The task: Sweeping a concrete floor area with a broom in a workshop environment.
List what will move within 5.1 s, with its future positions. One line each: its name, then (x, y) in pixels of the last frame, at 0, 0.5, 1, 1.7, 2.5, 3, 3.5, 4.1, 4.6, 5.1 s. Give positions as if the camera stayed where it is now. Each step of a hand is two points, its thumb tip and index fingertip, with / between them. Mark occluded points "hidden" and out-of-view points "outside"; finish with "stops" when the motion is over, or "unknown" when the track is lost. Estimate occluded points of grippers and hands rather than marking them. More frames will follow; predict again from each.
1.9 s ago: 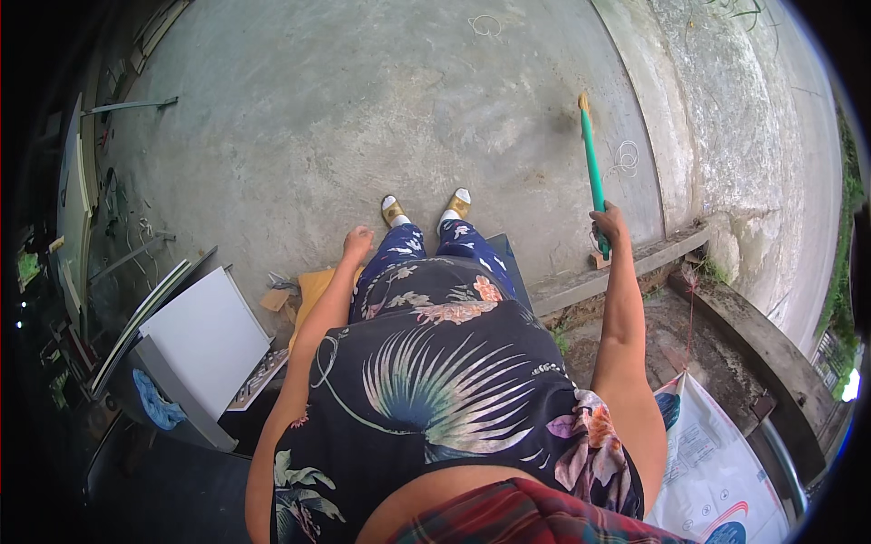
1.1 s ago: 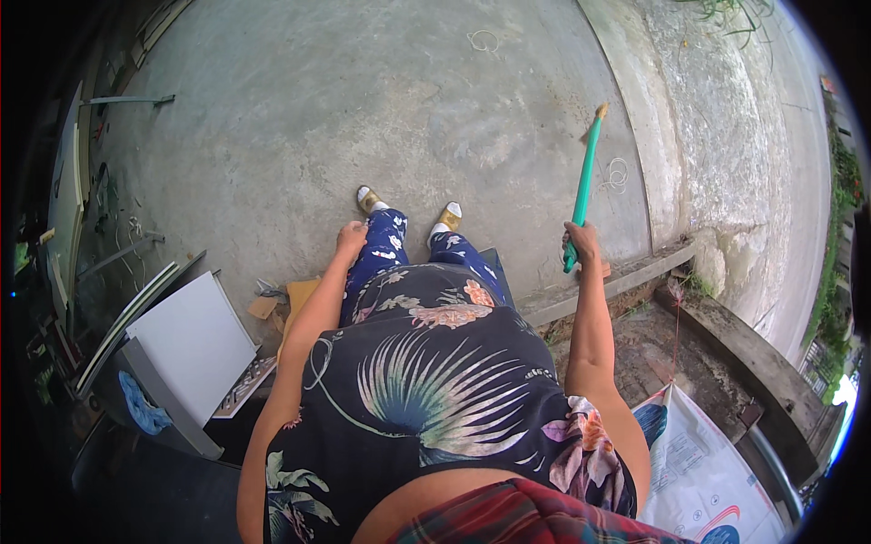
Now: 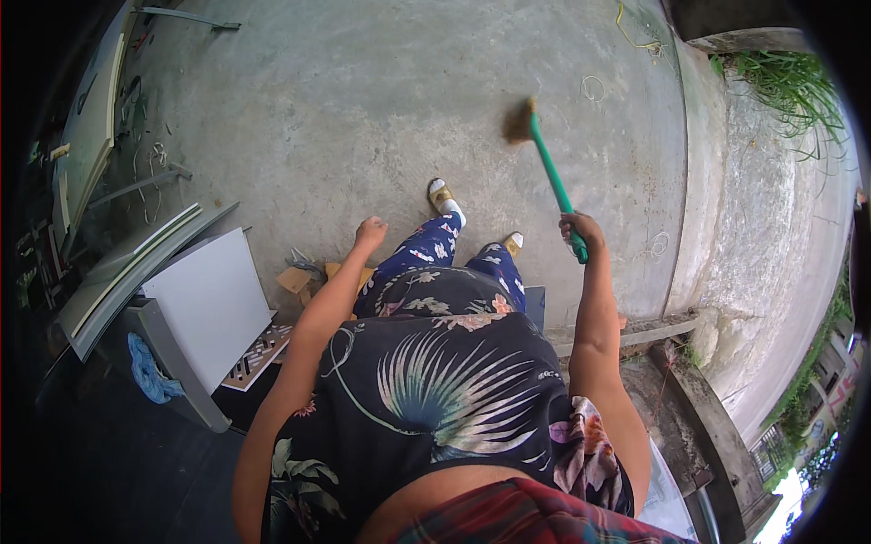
green-handled broom: (551, 170) (427, 162) (495, 147) (409, 140) (598, 135) (385, 120) (481, 94) (369, 58) (409, 66) (365, 37)
left hand: (385, 224)/(379, 221) (385, 228)/(380, 225) (381, 240)/(376, 238) (387, 235)/(381, 232) (408, 181)/(402, 178) (373, 192)/(368, 192) (370, 138)/(368, 140) (406, 121)/(404, 120) (426, 120)/(428, 124) (390, 85)/(387, 82)
right hand: (562, 217)/(563, 217) (460, 229)/(458, 220) (518, 180)/(521, 186) (434, 171)/(434, 170) (566, 161)/(569, 163) (410, 157)/(409, 153) (510, 135)/(509, 138) (382, 110)/(387, 104) (413, 106)/(418, 115) (366, 76)/(375, 79)

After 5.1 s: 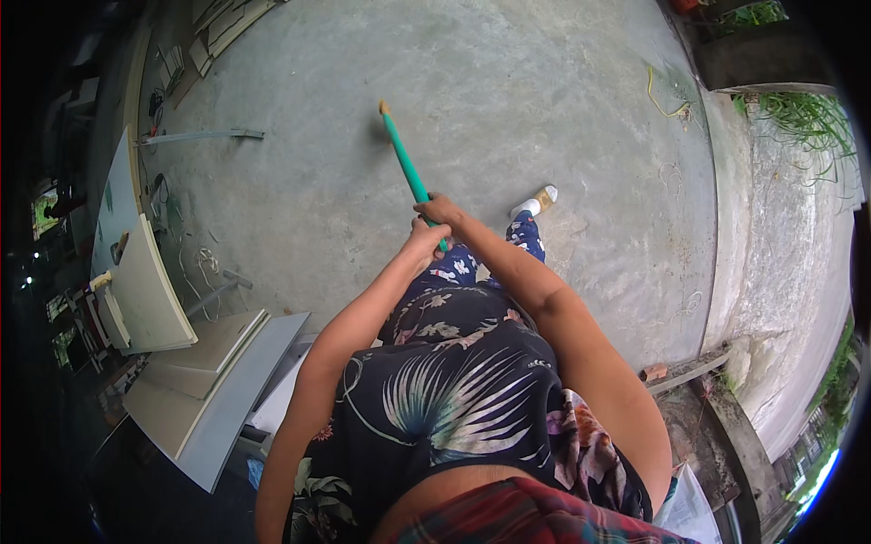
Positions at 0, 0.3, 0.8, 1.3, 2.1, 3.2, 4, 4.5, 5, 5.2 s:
green-handled broom: (407, 166) (493, 142) (541, 140) (654, 182) (626, 123) (654, 93) (700, 102) (734, 135) (643, 35) (662, 47)
left hand: (449, 233)/(444, 225) (520, 214)/(516, 213) (567, 230)/(552, 221) (531, 171)/(523, 166) (523, 74)/(518, 75) (574, 66)/(565, 64) (587, 63)/(577, 59) (580, 52)/(571, 49) (587, 39)/(579, 37) (585, 26)/(576, 23)
right hand: (415, 205)/(423, 202) (495, 181)/(496, 185) (552, 198)/(554, 188) (637, 209)/(637, 213) (623, 156)/(622, 161) (671, 126)/(667, 131) (710, 141)/(703, 141) (714, 144)/(715, 149) (652, 65)/(647, 66) (665, 67)/(663, 70)

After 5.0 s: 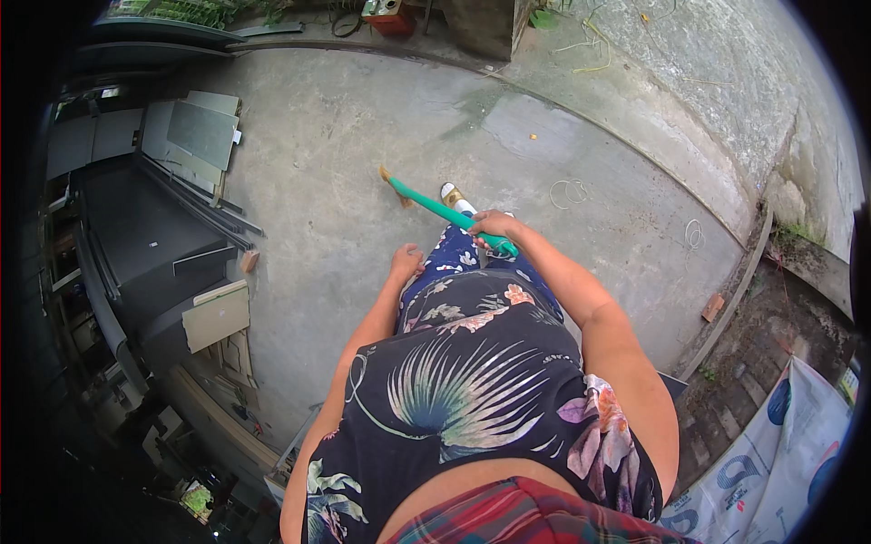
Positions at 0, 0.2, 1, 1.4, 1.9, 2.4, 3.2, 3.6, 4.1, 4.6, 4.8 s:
green-handled broom: (438, 208) (463, 170) (444, 107) (436, 108) (401, 94) (457, 126) (582, 127) (610, 128) (586, 302) (573, 122) (579, 92)
left hand: (419, 254)/(415, 247) (407, 246)/(402, 239) (380, 214)/(378, 209) (379, 232)/(377, 228) (367, 221)/(365, 218) (384, 214)/(382, 210) (428, 169)/(425, 166) (462, 136)/(458, 131) (463, 104)/(462, 99) (428, 93)/(429, 89) (424, 96)/(426, 92)
right hand: (470, 232)/(469, 230) (484, 189)/(486, 192) (453, 126)/(456, 129) (426, 153)/(433, 149) (406, 110)/(410, 115) (480, 164)/(482, 166) (611, 158)/(608, 159) (606, 189)/(618, 184) (557, 289)/(555, 291) (539, 108)/(542, 113) (541, 118)/(548, 119)

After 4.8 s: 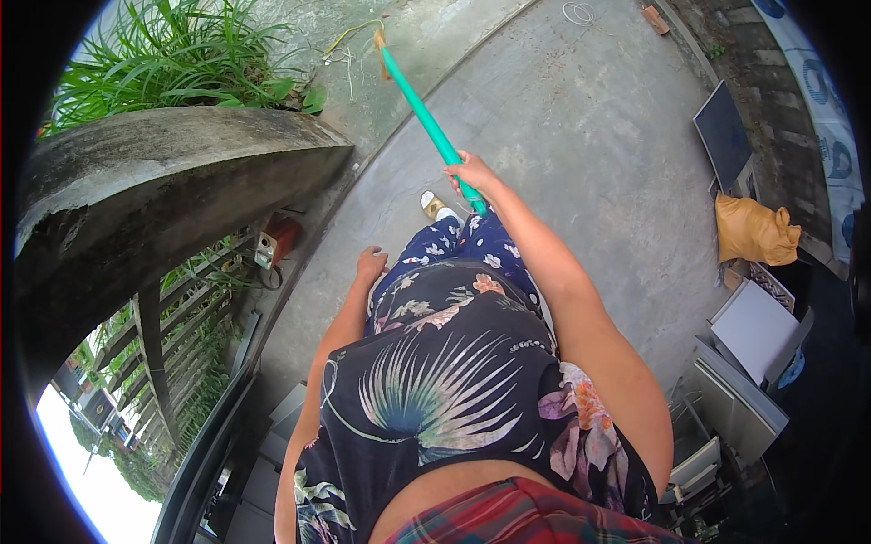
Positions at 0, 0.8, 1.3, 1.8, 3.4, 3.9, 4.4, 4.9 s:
green-handled broom: (426, 120) (539, 172) (508, 118) (615, 162) (580, 74) (630, 87) (557, 30) (665, 86)
left hand: (384, 256)/(379, 250) (385, 240)/(379, 233) (396, 236)/(391, 227) (453, 203)/(444, 197) (472, 171)/(460, 169) (484, 128)/(474, 125) (484, 97)/(473, 96) (472, 102)/(460, 102)
right hand: (445, 170)/(446, 160) (506, 183)/(511, 183) (515, 184)/(521, 169) (591, 161)/(595, 162) (602, 143)/(603, 126) (616, 109)/(617, 110) (589, 89)/(587, 75) (651, 93)/(655, 96)

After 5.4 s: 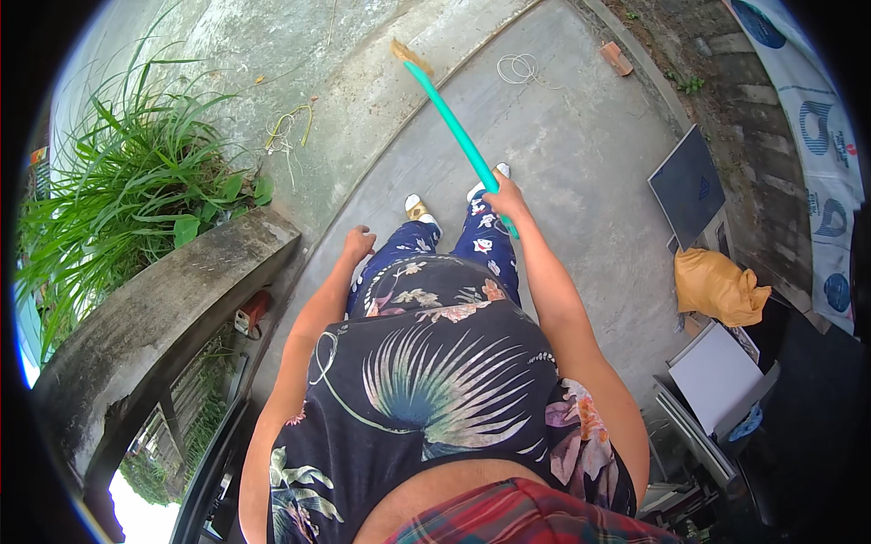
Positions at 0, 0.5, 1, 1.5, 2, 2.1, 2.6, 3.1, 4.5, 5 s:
green-handled broom: (456, 131) (633, 158) (493, 98) (633, 147) (603, 100) (572, 68) (648, 113) (677, 133) (635, 37) (569, 33)
coil of white wire: (514, 68) (514, 68) (383, 51) (317, 101) stops
left hand: (372, 237)/(367, 231) (420, 193)/(412, 186) (432, 182)/(422, 176) (441, 170)/(433, 163) (459, 120)/(449, 118) (457, 116)/(447, 114) (484, 88)/(474, 87) (514, 88)/(502, 86) (536, 112)/(523, 112) (524, 118)/(511, 121)
right hand: (487, 197)/(491, 174) (614, 171)/(615, 174) (518, 139)/(518, 137) (612, 194)/(615, 194) (579, 121)/(580, 123) (569, 104)/(570, 105) (625, 135)/(628, 137) (662, 128)/(661, 129) (640, 71)/(640, 68) (606, 60)/(601, 59)

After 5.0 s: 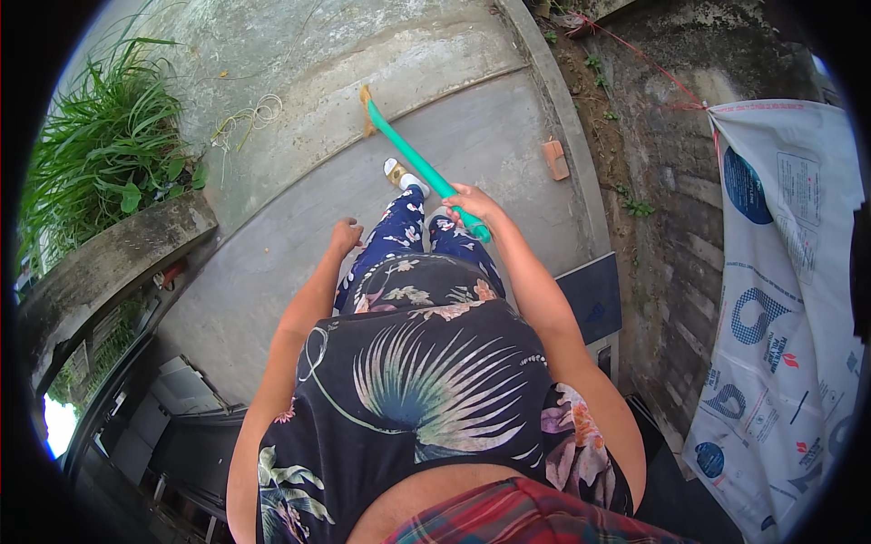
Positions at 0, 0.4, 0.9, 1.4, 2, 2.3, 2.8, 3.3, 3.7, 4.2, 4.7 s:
green-handled broom: (419, 163) (519, 144) (502, 100) (424, 47) (423, 2) outside (400, 2) (283, 66) (338, 79) (228, 136) (223, 192)
left hand: (359, 228)/(354, 223) (356, 205)/(353, 199) (326, 203)/(323, 200) (329, 185)/(325, 183) (337, 167)/(334, 169) (338, 149)/(333, 150) (326, 163)/(323, 165) (318, 197)/(319, 199) (308, 233)/(309, 234) (294, 245)/(296, 245) (288, 263)/(292, 263)
right hand: (445, 203)/(445, 199) (506, 186)/(512, 186) (498, 147)/(504, 146) (444, 90)/(447, 88) (454, 32)/(456, 31) (436, 17)/(439, 19) (402, 30)/(407, 29) (314, 71)/(321, 68) (333, 99)/(336, 97) (246, 141)/(253, 138) (226, 193)/(228, 192)

